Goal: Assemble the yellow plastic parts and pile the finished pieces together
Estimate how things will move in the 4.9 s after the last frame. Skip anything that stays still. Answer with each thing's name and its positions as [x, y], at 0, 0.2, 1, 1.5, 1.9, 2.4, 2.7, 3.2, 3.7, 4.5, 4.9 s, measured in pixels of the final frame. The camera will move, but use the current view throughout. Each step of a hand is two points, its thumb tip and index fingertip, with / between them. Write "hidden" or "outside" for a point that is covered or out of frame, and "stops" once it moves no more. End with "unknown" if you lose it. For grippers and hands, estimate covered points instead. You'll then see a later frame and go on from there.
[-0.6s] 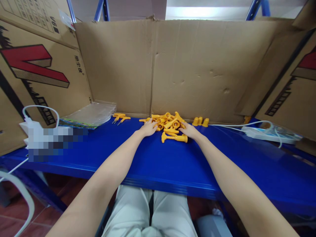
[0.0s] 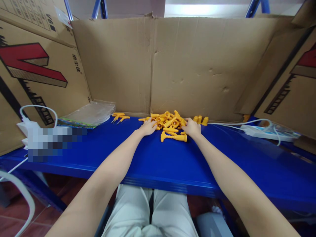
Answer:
yellow T-handle corkscrew: [181, 119] [181, 120] [180, 115] [168, 116] [160, 120] stops
yellow plastic cap: hidden hidden [178, 107] [182, 111] [173, 123] [173, 120] [173, 122] [172, 121] [172, 119] [172, 122] [172, 122]
left hand: [156, 125]/[157, 122] [157, 125]/[157, 122] [162, 122]/[163, 116] [165, 119]/[168, 115] [157, 120]/[160, 115] [159, 124]/[159, 122] [160, 125]/[160, 122] [160, 124]/[160, 120] [165, 128]/[162, 130] [160, 127]/[160, 126] [161, 127]/[160, 126]
right hand: [184, 127]/[185, 121] [184, 126]/[186, 120] [178, 117]/[182, 107] [170, 112]/[171, 112] [167, 125]/[167, 123] [174, 121]/[170, 121] [171, 124]/[169, 121] [171, 123]/[170, 120] [176, 120]/[170, 118] [170, 127]/[169, 124] [171, 126]/[170, 123]

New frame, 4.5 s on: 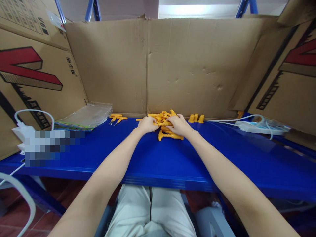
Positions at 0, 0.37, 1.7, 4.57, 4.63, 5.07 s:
yellow T-handle corkscrew: [157, 121] [157, 121] [115, 109] [120, 117] stops
yellow plastic cap: [169, 121] [169, 121] [187, 118] stops
left hand: [157, 127]/[157, 126] [158, 127]/[157, 125] [118, 117]/[118, 110] [92, 131]/[85, 125] [101, 128]/[94, 125] [157, 119]/[155, 116]
right hand: [167, 126]/[166, 123] [168, 125]/[167, 122] [186, 120]/[187, 121] [189, 125]/[189, 123] [189, 124]/[188, 122] [182, 122]/[179, 119]

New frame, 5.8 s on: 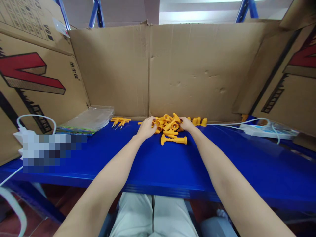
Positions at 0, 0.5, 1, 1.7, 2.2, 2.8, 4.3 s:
yellow T-handle corkscrew: [177, 119] [177, 116] [177, 110] [160, 116] [158, 118] [157, 120] [159, 128]
yellow plastic cap: hidden [173, 112] [170, 108] [174, 116] [172, 120] stops
left hand: [155, 124]/[158, 121] [155, 124]/[157, 121] [155, 123]/[158, 118] [160, 120]/[162, 114] [156, 122]/[158, 116] [158, 126]/[158, 123] [164, 128]/[158, 129]
right hand: [179, 125]/[176, 120] [179, 118]/[176, 113] [176, 112]/[174, 109] [165, 117]/[168, 115] [168, 123]/[167, 119] [173, 120]/[167, 121] [175, 117]/[168, 117]

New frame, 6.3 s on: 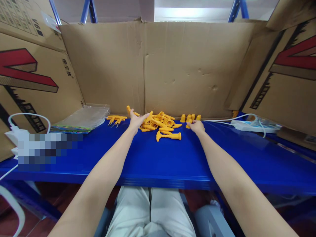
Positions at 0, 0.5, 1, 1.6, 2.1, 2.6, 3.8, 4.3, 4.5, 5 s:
yellow T-handle corkscrew: [132, 112] [129, 111] [127, 110] [129, 110] [119, 114] [117, 117] stops
yellow T-handle corkscrew: hidden hidden hidden hidden hidden hidden [153, 107] [150, 112] [151, 115] [152, 117]
yellow plastic cap: [189, 122] [180, 120] [180, 118] stops
right hand: [187, 123]/[189, 124] [182, 124]/[181, 123] [174, 122]/[174, 124] [176, 122]/[174, 121] [177, 122]/[174, 124] [174, 122]/[172, 119] [164, 115]/[163, 109] [164, 116]/[159, 108] [166, 116]/[160, 110] [163, 118]/[162, 113]

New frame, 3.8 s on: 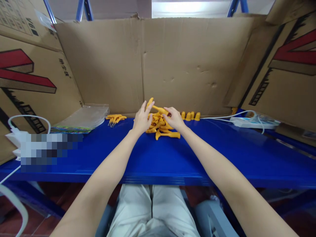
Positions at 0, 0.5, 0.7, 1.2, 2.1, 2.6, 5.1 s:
yellow T-handle corkscrew: [153, 106] [149, 111] [149, 114] [150, 116] [149, 117] [136, 111] [117, 116]
yellow plastic cap: [164, 111] [162, 112] [162, 112] [163, 114] [166, 113] [191, 114] [173, 115]
left hand: [151, 115]/[153, 103] [147, 115]/[149, 107] [149, 116]/[150, 109] [151, 119]/[150, 114] [150, 119]/[149, 116] [143, 115]/[140, 111] [122, 124]/[123, 120]
right hand: [163, 114]/[162, 108] [163, 115]/[158, 107] [165, 115]/[159, 109] [163, 116]/[161, 111] [167, 113]/[164, 112] [188, 114]/[190, 113] [173, 118]/[172, 120]

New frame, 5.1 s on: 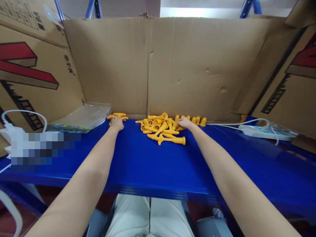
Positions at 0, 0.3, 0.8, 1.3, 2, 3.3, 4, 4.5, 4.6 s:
yellow T-handle corkscrew: [180, 128] [180, 128] [184, 131] [179, 116] [155, 118] [153, 130] [153, 130] [152, 128] [151, 128]
left hand: [124, 125]/[124, 120] [120, 125]/[122, 120] [123, 119]/[121, 114] [149, 113]/[150, 109] [151, 121]/[153, 116] [157, 128]/[158, 137] [157, 129]/[160, 140] [156, 126]/[156, 135] [156, 126]/[155, 135]
right hand: [177, 122]/[176, 123] [178, 125]/[175, 125] [181, 129]/[180, 129] [178, 115]/[178, 113] [163, 120]/[165, 118] [168, 117]/[161, 115] [169, 118]/[165, 117] [173, 116]/[168, 115] [172, 115]/[167, 115]

